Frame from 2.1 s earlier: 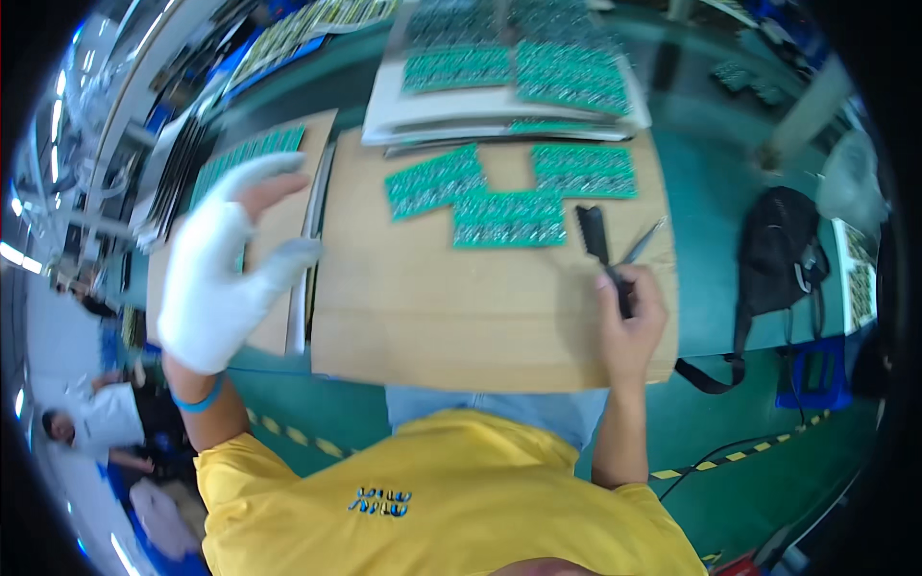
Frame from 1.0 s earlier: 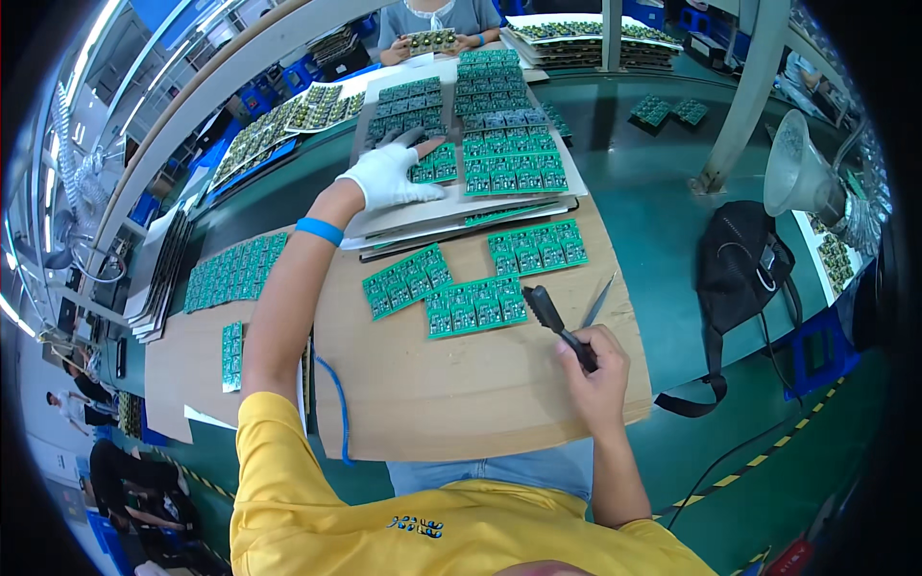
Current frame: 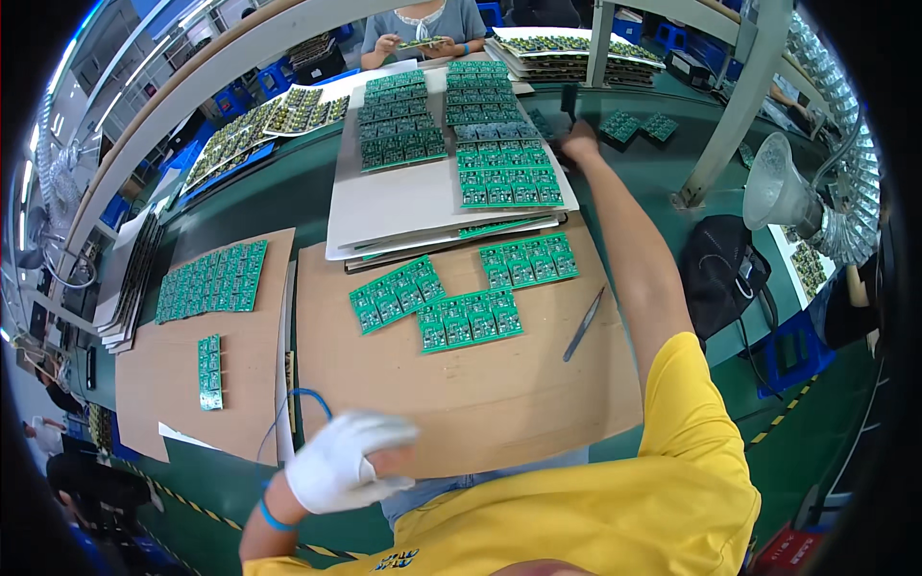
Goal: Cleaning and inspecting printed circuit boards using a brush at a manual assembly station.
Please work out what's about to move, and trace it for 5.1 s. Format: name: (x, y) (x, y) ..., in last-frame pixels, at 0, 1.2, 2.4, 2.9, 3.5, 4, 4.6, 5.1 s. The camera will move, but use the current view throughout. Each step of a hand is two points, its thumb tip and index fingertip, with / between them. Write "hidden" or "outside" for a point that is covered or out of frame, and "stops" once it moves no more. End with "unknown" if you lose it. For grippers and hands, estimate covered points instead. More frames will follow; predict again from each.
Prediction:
black hand brush: (569, 108) (470, 413) (556, 396) (518, 345) (532, 348) (555, 346) (548, 346) (630, 164)
green circuit board panel: (543, 127) (435, 426) (431, 421) (443, 383) (451, 388) (474, 339) (397, 183) (390, 180)
left hand: (404, 486)/(407, 451) (475, 459)/(432, 389) (442, 431)/(425, 388) (391, 393)/(423, 365) (362, 385)/(412, 368) (442, 373)/(454, 340) (376, 216)/(382, 171) (389, 208)/(398, 167)
right hand: (557, 131)/(570, 131) (501, 432)/(474, 401) (525, 423)/(530, 391) (507, 366)/(503, 366) (519, 371)/(516, 363) (521, 371)/(524, 348) (514, 378)/(516, 370) (615, 182)/(601, 186)

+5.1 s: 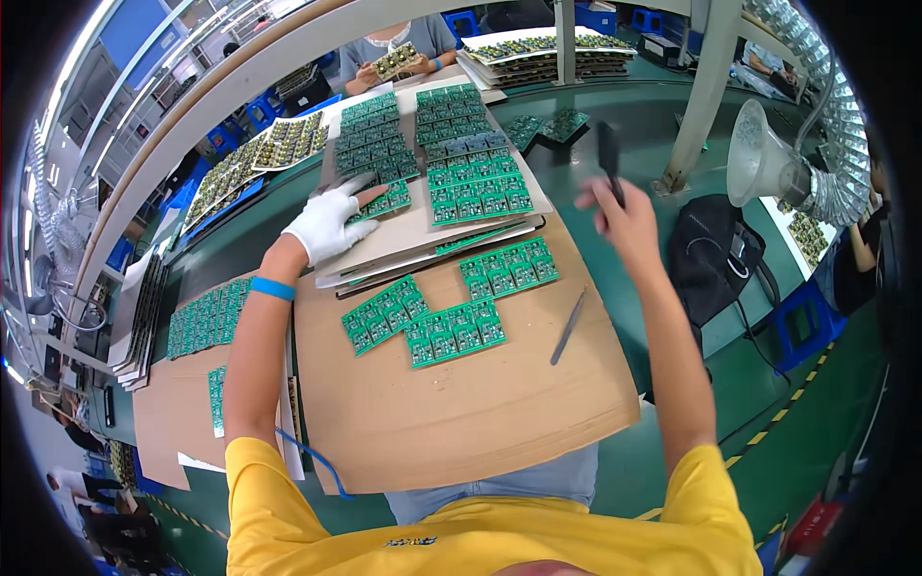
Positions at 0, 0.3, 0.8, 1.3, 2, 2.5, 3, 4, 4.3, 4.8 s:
black hand brush: (611, 161) (555, 119) (546, 120) (582, 126) (562, 245) (483, 382) (425, 429) (505, 385) (507, 358) (508, 358)
green circuit board panel: (521, 131) (521, 131) (527, 129) (560, 137) (509, 317) (390, 438) (392, 438) (406, 420) (405, 397) (411, 393)
green circuit board panel: (481, 202) (481, 202) (497, 203) (495, 181) (487, 170) stops
green circuit board panel: (473, 171) (473, 171) (492, 169) (493, 153) (477, 146) stops
left hand: (378, 230)/(384, 189) (375, 230)/(381, 186) (486, 215)/(478, 168) (481, 192)/(473, 151) (511, 331)/(496, 224) (457, 455)/(413, 387) (462, 455)/(420, 396) (445, 422)/(428, 400) (396, 396)/(418, 390) (388, 397)/(417, 388)
right hand: (596, 182)/(584, 187) (544, 137)/(547, 150) (533, 138)/(553, 140) (570, 144)/(580, 152) (563, 293)/(567, 282) (506, 399)/(495, 376) (482, 446)/(428, 430) (474, 424)/(478, 400) (500, 377)/(491, 381) (500, 384)/(489, 380)

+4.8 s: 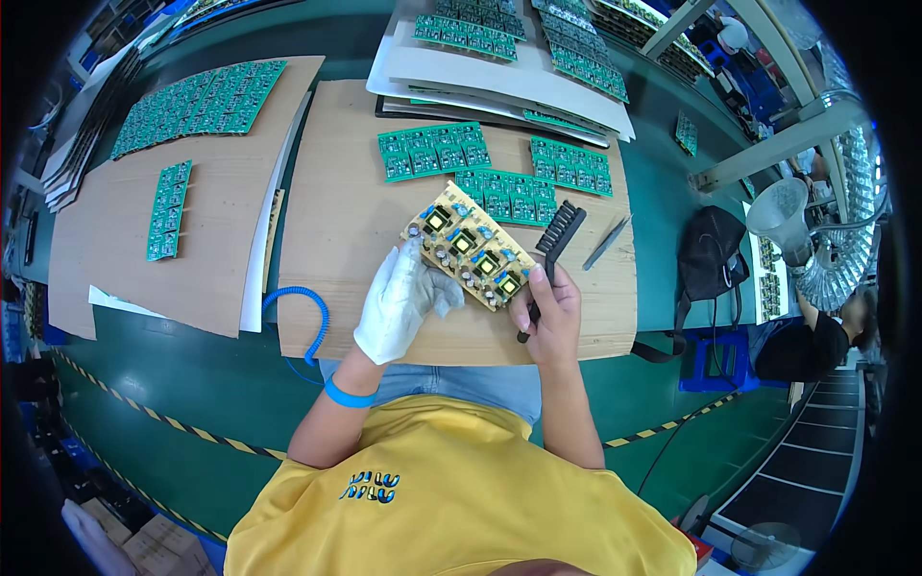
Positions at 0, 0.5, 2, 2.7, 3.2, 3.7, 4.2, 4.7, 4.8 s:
black hand brush: (552, 248) (547, 90) (609, 51) (650, 112) (607, 246) (484, 277) (483, 272) (526, 275) (549, 286)
green circuit board panel: (470, 245) (472, 76) (468, 63) stops
green circuit board panel: (686, 132) (686, 132) (686, 132) (655, 109) (524, 235) (461, 289) stops
green circuit board panel: (588, 76) (588, 76) (575, 67) (577, 50) stops
green circuit board panel: (579, 53) (579, 53) (575, 46) (568, 33) stops
left hand: (415, 244)/(445, 245) (440, 72)/(431, 41) (567, 166)/(568, 119) (567, 171)/(574, 119) (534, 294)/(525, 217) (488, 334)/(461, 250) (489, 330)/(452, 250) (482, 336)/(455, 258) (475, 324)/(449, 252)
right hand: (536, 270)/(520, 263) (533, 118)/(537, 95) (572, 81)/(610, 65) (642, 121)/(668, 131) (550, 301)/(571, 231) (505, 299)/(498, 272) (533, 295)/(512, 259) (532, 319)/(524, 294) (555, 300)/(557, 276)

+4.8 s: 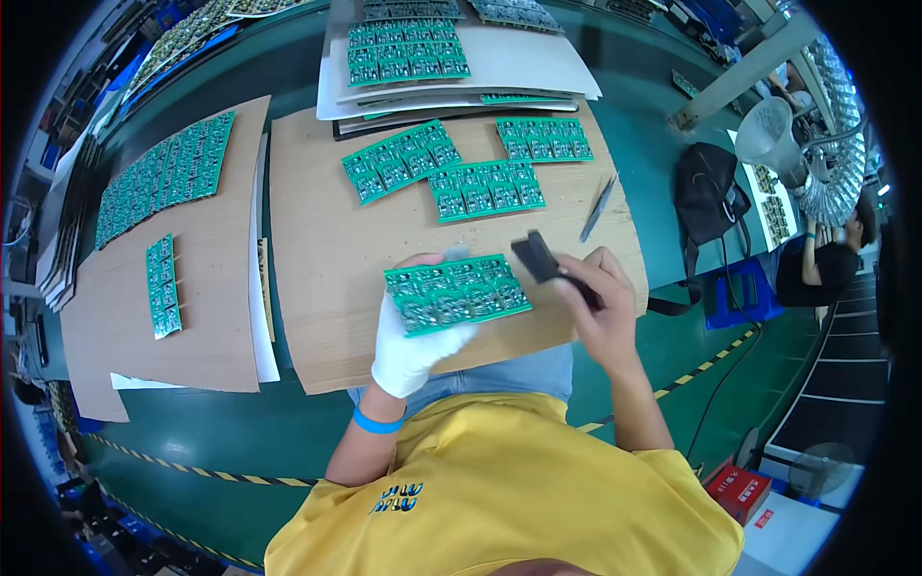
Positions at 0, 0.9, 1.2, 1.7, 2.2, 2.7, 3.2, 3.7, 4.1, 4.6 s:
black hand brush: (547, 266) (537, 221) (654, 122) (579, 52) (566, 46) (577, 27) (654, 48) (506, 216) (480, 278) (449, 319)
green circuit board panel: (457, 294) (460, 248) (539, 130) (530, 55) (524, 39) stops
green circuit board panel: hidden hidden hidden hidden hidden (569, 40) (622, 43) (468, 287) (464, 291) (464, 297)
left hand: (479, 325)/(437, 259) (401, 263)/(431, 245) (412, 281)/(445, 274) (412, 287)/(446, 288) (412, 289)/(448, 292) (418, 292)/(454, 293) (440, 310)/(457, 293) (488, 340)/(444, 243) (494, 331)/(442, 254) (495, 330)/(438, 264)
right hand: (556, 279)/(553, 255) (524, 234)/(522, 242) (610, 137)/(600, 123) (577, 69)/(580, 55) (564, 68)/(572, 49) (557, 21)/(561, 32) (643, 58)/(646, 65) (509, 258)/(505, 244) (519, 303)/(502, 268) (512, 332)/(470, 310)

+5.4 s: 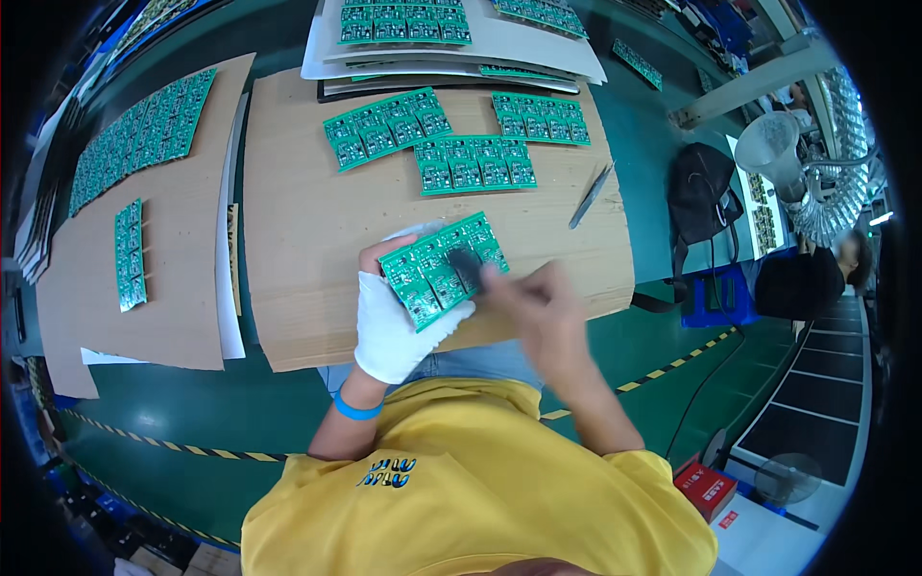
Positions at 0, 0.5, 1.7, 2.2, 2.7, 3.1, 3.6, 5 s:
black hand brush: (470, 271) (582, 221) stops
green circuit board panel: (540, 14) (540, 14) (540, 14) (540, 14) (540, 14) (537, 12) (530, 4) outside
green circuit board panel: (444, 269) (438, 277) (466, 220) (546, 39) (542, 40) (543, 40) (535, 31) (528, 12)
green circuit board panel: (637, 63) (637, 63) (637, 63) (637, 63) (637, 63) (637, 63) (637, 63) (598, 64)
left hand: (472, 317)/(415, 245) (454, 330)/(405, 236) (412, 258)/(425, 235) (414, 269)/(437, 243) (476, 316)/(468, 272) (542, 126)/(517, 98) (510, 103)/(493, 80) (410, 37)/outside
right hand: (512, 313)/(482, 290) (513, 279)/(529, 224) (524, 239)/(505, 228) (590, 68)/(584, 44) (563, 73)/(583, 29) (549, 67)/(571, 25) (543, 55)/(568, 20) (584, 79)/(603, 64)

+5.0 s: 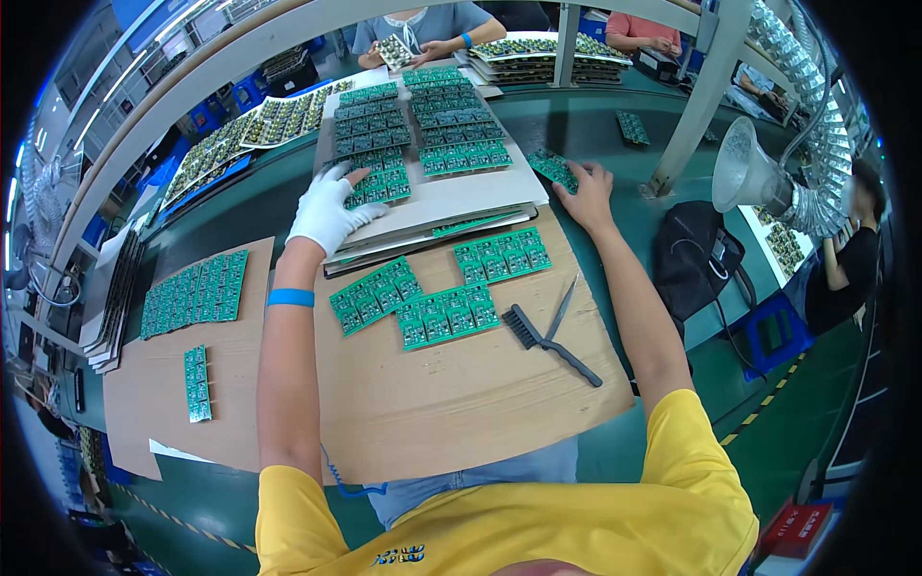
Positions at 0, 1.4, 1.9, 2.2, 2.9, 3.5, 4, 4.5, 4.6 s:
black hand brush: (549, 346) (534, 340) (406, 414) (466, 369) (485, 377) (535, 345) (535, 345) hidden hidden
green circuit board panel: (555, 170) (416, 409) (411, 411) (414, 411) (410, 413) (410, 384) (417, 376) (374, 330) (335, 273)
left hand: (382, 210)/(365, 170) (452, 436)/(402, 365) (451, 435)/(411, 375) (453, 437)/(412, 379) (450, 443)/(408, 383) (416, 389)/(401, 367) (412, 388)/(407, 369) (411, 392)/(405, 363) (412, 395)/(408, 364)
right hand: (558, 185)/(571, 162) (548, 354)/(554, 344) (454, 430)/(416, 409) (512, 397)/(477, 370) (518, 400)/(492, 386) (449, 405)/(448, 364) (470, 384)/(463, 354) (446, 342)/(416, 318) (415, 269)/(381, 250)

